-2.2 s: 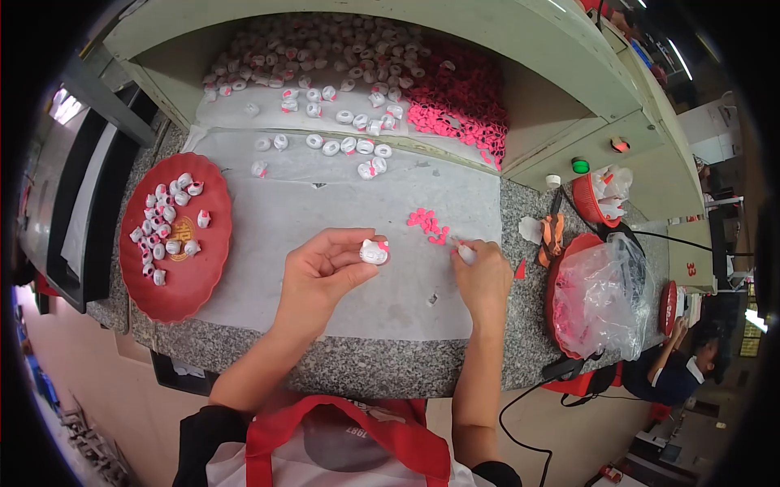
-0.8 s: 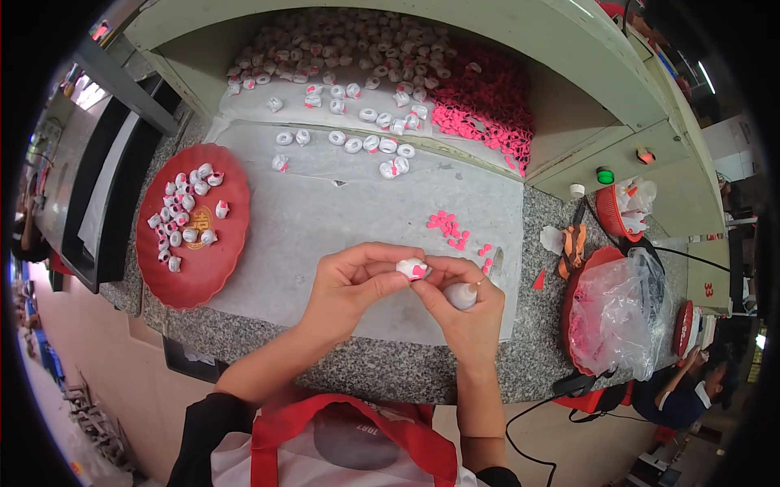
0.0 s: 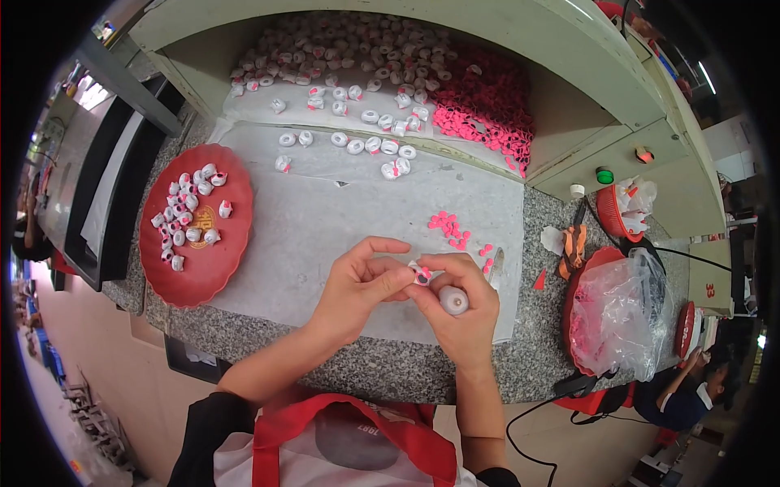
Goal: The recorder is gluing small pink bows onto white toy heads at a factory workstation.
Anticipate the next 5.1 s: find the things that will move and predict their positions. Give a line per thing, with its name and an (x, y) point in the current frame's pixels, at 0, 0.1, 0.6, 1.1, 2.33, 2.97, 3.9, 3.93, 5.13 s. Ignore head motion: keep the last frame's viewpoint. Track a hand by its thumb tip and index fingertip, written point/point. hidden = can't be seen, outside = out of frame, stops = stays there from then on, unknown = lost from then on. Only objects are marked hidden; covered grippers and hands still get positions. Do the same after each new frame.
small glue bottle: (453, 300) (468, 297) (439, 285) (462, 277) (451, 331) (458, 328) (477, 317) (490, 303) (497, 275)
white toy head: (419, 274) (423, 277) (377, 263) (218, 173) stops
white toy head: (284, 163) (284, 163) (284, 163) (301, 162) (398, 254) (397, 251) (399, 256) (396, 254) (414, 247)
left hand: (400, 271)/(406, 252) (405, 285)/(409, 258) (363, 273)/(360, 250) (299, 172)/(297, 148) (395, 268)/(395, 241) (395, 268)/(393, 236) (396, 274)/(397, 240) (394, 272)/(395, 239) (405, 264)/(406, 235)
right hand: (419, 287)/(434, 264) (420, 293)/(438, 267) (403, 280)/(415, 269) (436, 278)/(454, 253) (434, 321)/(452, 302) (441, 319)/(457, 301) (465, 310)/(475, 292) (479, 297)/(484, 283) (456, 264)/(459, 257)

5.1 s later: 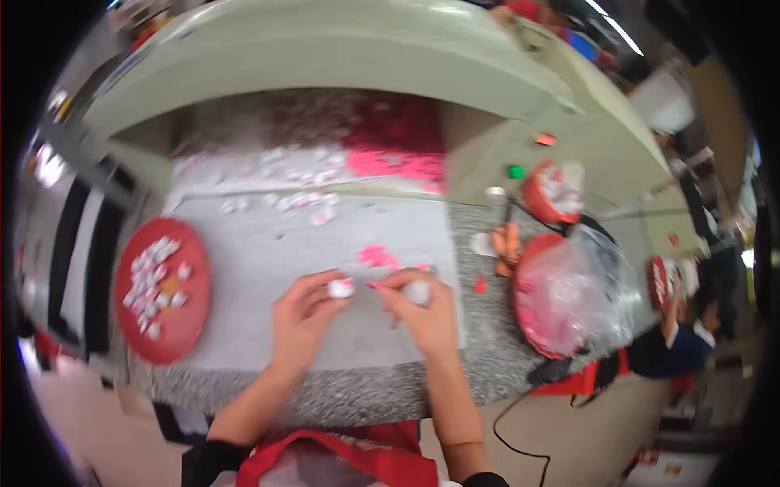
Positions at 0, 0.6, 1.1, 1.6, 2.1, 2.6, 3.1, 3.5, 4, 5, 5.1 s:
small glue bottle: (417, 292) (389, 306) (386, 311) (389, 310) (391, 308) (380, 300) (361, 311) (386, 302) (385, 352) stops
white toy head: (341, 287) (351, 300) (350, 302) (347, 301) (358, 314) (350, 304) (142, 252) stops
white toy head: (228, 207) (228, 207) (228, 207) (228, 207) (228, 207) (228, 207) (266, 238) (310, 271) (329, 298) stops
small pink toy accessory: (370, 285) (352, 302) (348, 305) (343, 305) hidden hidden hidden hidden hidden hidden hidden
left hand: (334, 305)/(329, 278) (337, 318)/(337, 292) (335, 312)/(339, 291) (328, 306)/(332, 285) (340, 328)/(336, 302) (334, 320)/(330, 297) (202, 233)/(199, 218) (291, 283)/(297, 259) (324, 313)/(315, 285) stops
right hand: (376, 293)/(378, 286) (354, 307)/(362, 300) (354, 312)/(356, 302) (355, 310)/(355, 297) (354, 314)/(358, 303) (347, 305)/(351, 299) (334, 313)/(341, 306) (362, 310)/(375, 281) (371, 352)/(381, 327) (366, 347)/(373, 325) (366, 347)/(372, 326)

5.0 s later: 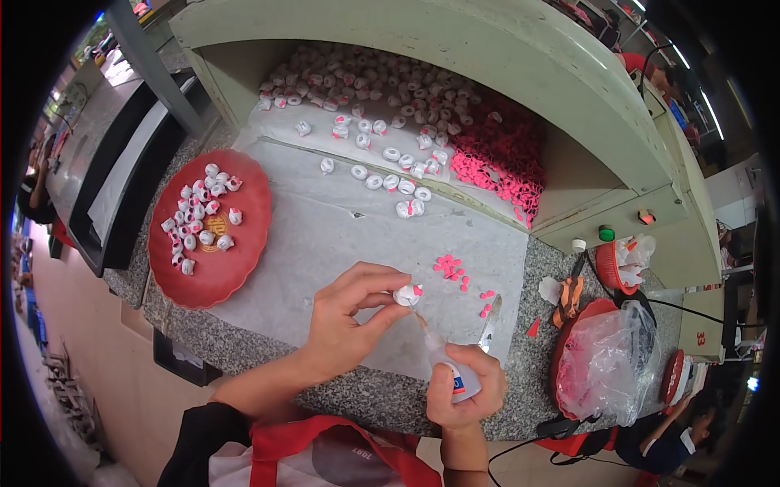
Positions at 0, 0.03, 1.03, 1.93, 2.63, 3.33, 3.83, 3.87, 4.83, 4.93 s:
small glue bottle: (452, 371) (452, 372) (453, 377) (483, 301) (468, 333) (464, 336) (477, 331) (476, 329) (477, 313) (469, 317)
white toy head: (407, 295) (407, 294) (406, 294) (400, 280) (420, 308) (421, 310) (427, 325) (427, 323) (212, 225) (212, 225)
white toy head: (327, 164) (327, 164) (327, 164) (327, 164) (327, 164) (327, 164) (327, 164) (327, 164) (348, 171) (379, 231)
small pink toy accessory: hidden hidden hidden (457, 284) (420, 315) (427, 313) (428, 314) (427, 312) hidden hidden
left hand: (400, 309)/(406, 279) (400, 310)/(405, 279) (401, 312)/(405, 276) (397, 294)/(399, 264) (410, 320)/(420, 292) (412, 316)/(424, 291) (416, 337)/(418, 311) (416, 335)/(418, 310) (350, 175)/(344, 162) (362, 219)/(376, 214)
right hand: (439, 363)/(458, 347) (438, 363)/(457, 347) (440, 365)/(457, 349) (466, 289)/(467, 285) (430, 320)/(443, 315) (426, 327)/(436, 309) (438, 325)/(442, 313) (437, 324)/(441, 312) (453, 304)/(468, 285) (453, 312)/(472, 289)

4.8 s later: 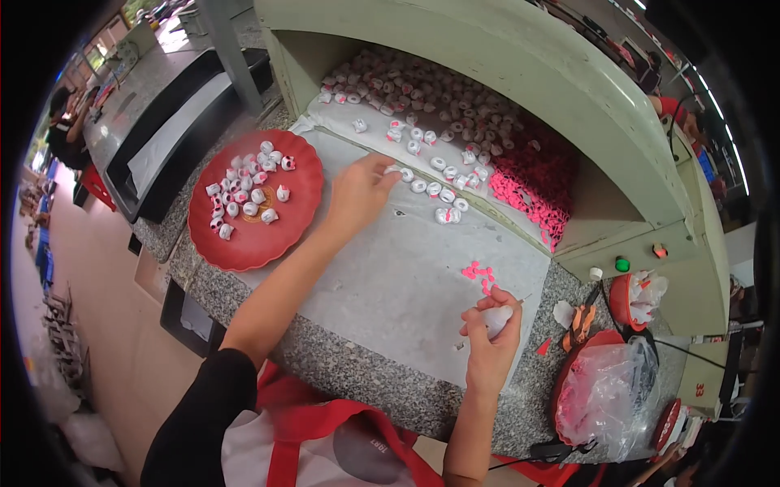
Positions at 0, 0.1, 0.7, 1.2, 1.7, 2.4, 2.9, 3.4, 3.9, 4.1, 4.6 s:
small glue bottle: (495, 319) (487, 321) (461, 360) (457, 358) (461, 359) (465, 362) (466, 364) (502, 301) (484, 293) (507, 320) (475, 327)
white toy head: (391, 172) (417, 231) (424, 280) (427, 286) (426, 285) (428, 285) (427, 284) (428, 286) (431, 287) (431, 287) (435, 294)
small pink toy accessory: hidden hidden hidden hidden hidden hidden hidden hidden hidden (487, 302) (433, 308)
left hand: (393, 176)/(389, 163) (402, 215)/(414, 214) (419, 295)/(430, 268) (419, 299)/(431, 270) (419, 298)/(430, 268) (419, 304)/(430, 271) (419, 303)/(429, 270) (422, 302)/(432, 273) (424, 303)/(433, 275) (427, 300)/(434, 274) (427, 308)/(437, 283)
right hand: (474, 307)/(490, 292) (474, 314)/(493, 296) (447, 351)/(469, 336) (443, 345)/(463, 331) (447, 345)/(463, 333) (451, 348)/(468, 335) (452, 350)/(467, 338) (493, 293)/(499, 290) (479, 293)/(495, 290) (491, 307)/(495, 298) (437, 314)/(445, 309)

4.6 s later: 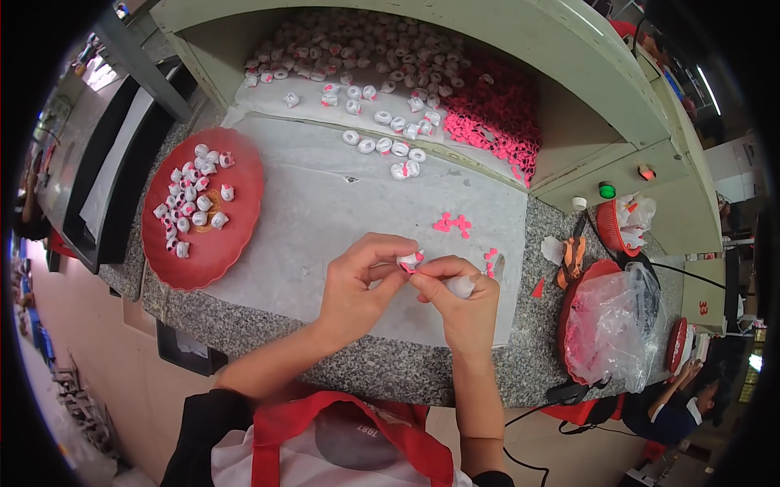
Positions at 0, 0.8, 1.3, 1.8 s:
white toy head: (409, 259) (418, 269) (414, 262) (425, 286)
left hand: (404, 275)/(410, 246) (413, 277)/(422, 252) (406, 265)/(416, 247) (413, 301)/(423, 268)
right hand: (417, 280)/(424, 273) (427, 283)/(432, 267) (423, 273)/(430, 259) (427, 294)/(442, 275)

